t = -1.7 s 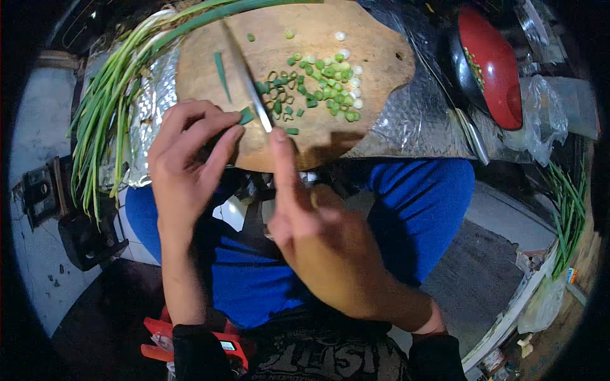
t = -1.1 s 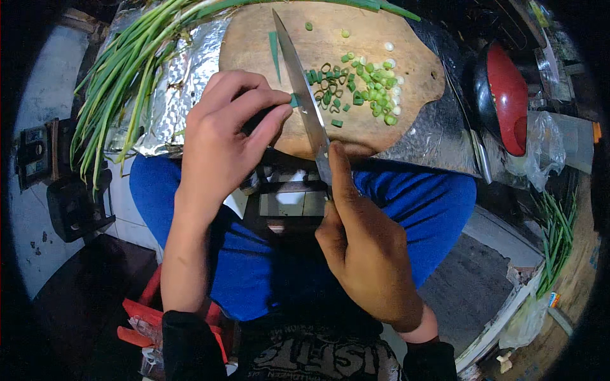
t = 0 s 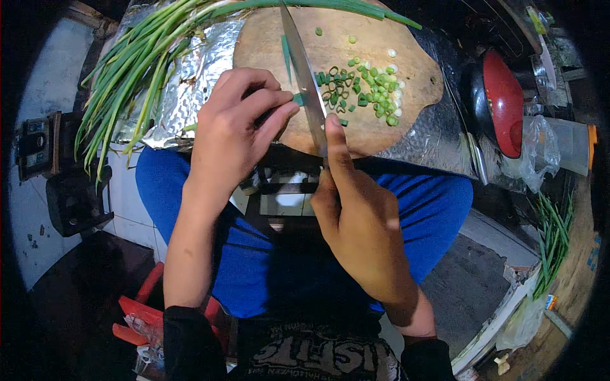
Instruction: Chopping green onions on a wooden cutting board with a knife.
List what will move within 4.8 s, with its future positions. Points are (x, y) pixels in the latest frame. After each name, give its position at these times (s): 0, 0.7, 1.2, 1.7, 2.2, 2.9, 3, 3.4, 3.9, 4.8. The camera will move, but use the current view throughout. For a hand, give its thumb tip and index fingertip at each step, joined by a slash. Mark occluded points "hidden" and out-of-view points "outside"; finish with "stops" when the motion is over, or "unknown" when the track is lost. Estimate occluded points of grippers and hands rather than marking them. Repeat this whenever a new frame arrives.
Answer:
kitchen knife: (311, 100) (307, 78) (313, 101) (308, 103) (322, 86) (307, 94) (306, 82) (318, 85) (304, 85) (315, 96)
right hand: (328, 188)/(336, 119) (312, 157)/(325, 87) (334, 188)/(340, 121) (323, 198)/(331, 128) (324, 155)/(344, 90) (319, 177)/(333, 109) (314, 163)/(331, 94) (322, 153)/(342, 89) (314, 162)/(329, 98) (325, 162)/(335, 100)

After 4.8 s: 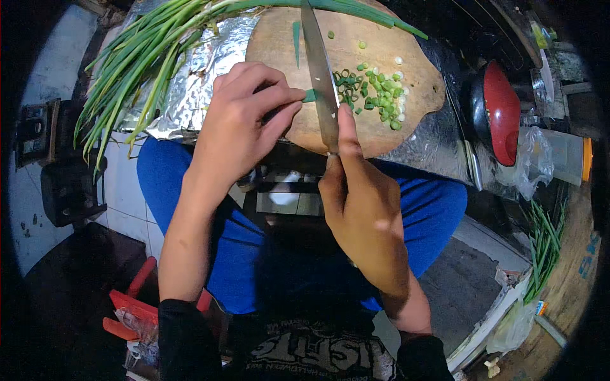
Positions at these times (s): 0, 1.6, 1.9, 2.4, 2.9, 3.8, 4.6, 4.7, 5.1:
kitchen knife: (325, 97) (322, 68) (333, 87) (319, 96) (327, 78) (314, 99) (317, 90) (317, 92) (312, 94)
right hand: (331, 162)/(344, 102) (319, 134)/(338, 81) (337, 151)/(356, 93) (323, 169)/(340, 109) (322, 146)/(347, 91) (308, 182)/(335, 117) (320, 159)/(340, 97) (319, 163)/(339, 100) (314, 161)/(333, 99)

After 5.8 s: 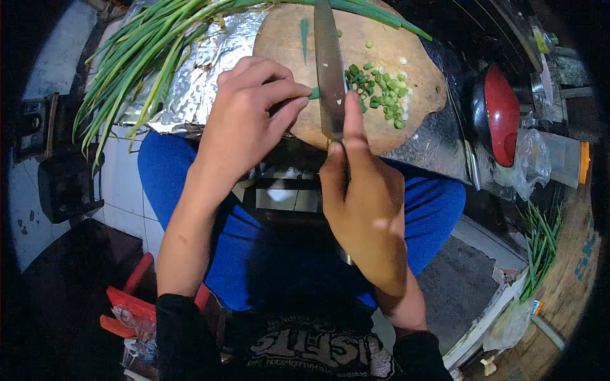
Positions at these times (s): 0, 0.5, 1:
kitchen knife: (331, 88) (324, 74) (334, 80)
right hand: (333, 150)/(353, 91) (324, 141)/(343, 85) (335, 144)/(354, 89)

